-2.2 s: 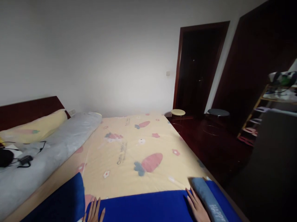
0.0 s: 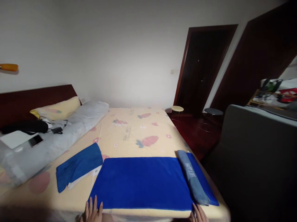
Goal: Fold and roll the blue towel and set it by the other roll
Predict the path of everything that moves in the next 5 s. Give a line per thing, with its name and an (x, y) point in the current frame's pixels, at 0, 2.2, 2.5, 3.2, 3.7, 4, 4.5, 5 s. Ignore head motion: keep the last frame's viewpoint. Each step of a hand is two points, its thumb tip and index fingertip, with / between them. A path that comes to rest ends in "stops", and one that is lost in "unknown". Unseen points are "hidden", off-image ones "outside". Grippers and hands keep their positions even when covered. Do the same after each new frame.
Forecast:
royal blue towel: (142, 181) (139, 176) (141, 176) (137, 179) (141, 158) (142, 154) (139, 153) (139, 163)
left hand: (98, 208)/(90, 196) (142, 159)/(142, 158) (143, 160)/(142, 160) (129, 144)/(125, 146) (114, 137)/(110, 137) (111, 136)/(108, 136) (112, 140)/(109, 139) (110, 146)/(107, 144)

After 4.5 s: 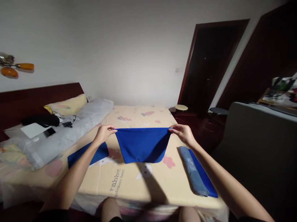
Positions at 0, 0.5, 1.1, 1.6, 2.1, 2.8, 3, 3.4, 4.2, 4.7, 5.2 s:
royal blue towel: (142, 144) (142, 153) (142, 133) (144, 155) (144, 172) (144, 170) stops
left hand: (118, 131)/(116, 130) (116, 136)/(114, 134) (125, 122)/(121, 122) (125, 170)/(126, 171) (120, 194)/(123, 194) (128, 192)/(129, 181) (126, 190)/(128, 179) (141, 186)/(144, 176) (139, 177)/(141, 168) (135, 173)/(136, 164) (132, 167)/(131, 159)
right hand: (168, 128)/(169, 130) (168, 133)/(170, 134) (163, 119)/(163, 122) (164, 169)/(166, 173) (170, 194)/(168, 193) (160, 197)/(160, 185) (165, 197)/(165, 185) (147, 187)/(145, 176) (144, 179)/(143, 168) (148, 175)/(148, 165) (155, 166)/(159, 159)

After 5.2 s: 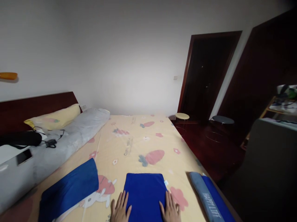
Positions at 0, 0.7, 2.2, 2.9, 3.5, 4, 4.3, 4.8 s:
royal blue towel: (145, 198) (145, 198) (145, 198) (146, 204) (146, 212) (147, 212) stops
left hand: (129, 205)/(128, 192) (133, 185)/(133, 176) outside outside unknown
right hand: (160, 202)/(164, 190) (156, 185)/(158, 176) outside outside outside outside outside outside

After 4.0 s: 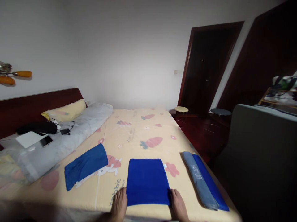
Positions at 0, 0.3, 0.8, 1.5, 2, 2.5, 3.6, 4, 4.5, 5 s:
royal blue towel: (147, 181) (147, 181) (147, 181) (147, 182) (147, 182) (147, 182) (147, 186) stops
left hand: (124, 196)/(125, 189) (134, 198)/(139, 193) (127, 207)/(132, 194) (122, 207)/(131, 201) (123, 192)/(126, 185) (137, 204)/(141, 191) (135, 197)/(139, 184) (130, 205)/(137, 189) (125, 193)/(128, 186) (138, 198)/(141, 180)
right hand: (172, 195)/(168, 191) (160, 198)/(153, 189) (167, 206)/(163, 193) (172, 206)/(164, 198) (171, 194)/(167, 185) (159, 203)/(155, 191) (157, 196)/(152, 184) (165, 201)/(159, 187) (166, 188)/(162, 185) (150, 197)/(146, 181)

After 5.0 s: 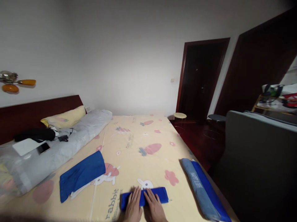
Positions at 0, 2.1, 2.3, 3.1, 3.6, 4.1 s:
royal blue towel: (144, 197) (143, 199) (143, 199) (164, 181) (192, 151) (206, 183)
right hand: (149, 209)/(144, 191) (144, 192)/(140, 178) (143, 191)/(140, 177) (168, 168)/(160, 161) (198, 139)/(192, 136) (221, 207)/(216, 200)

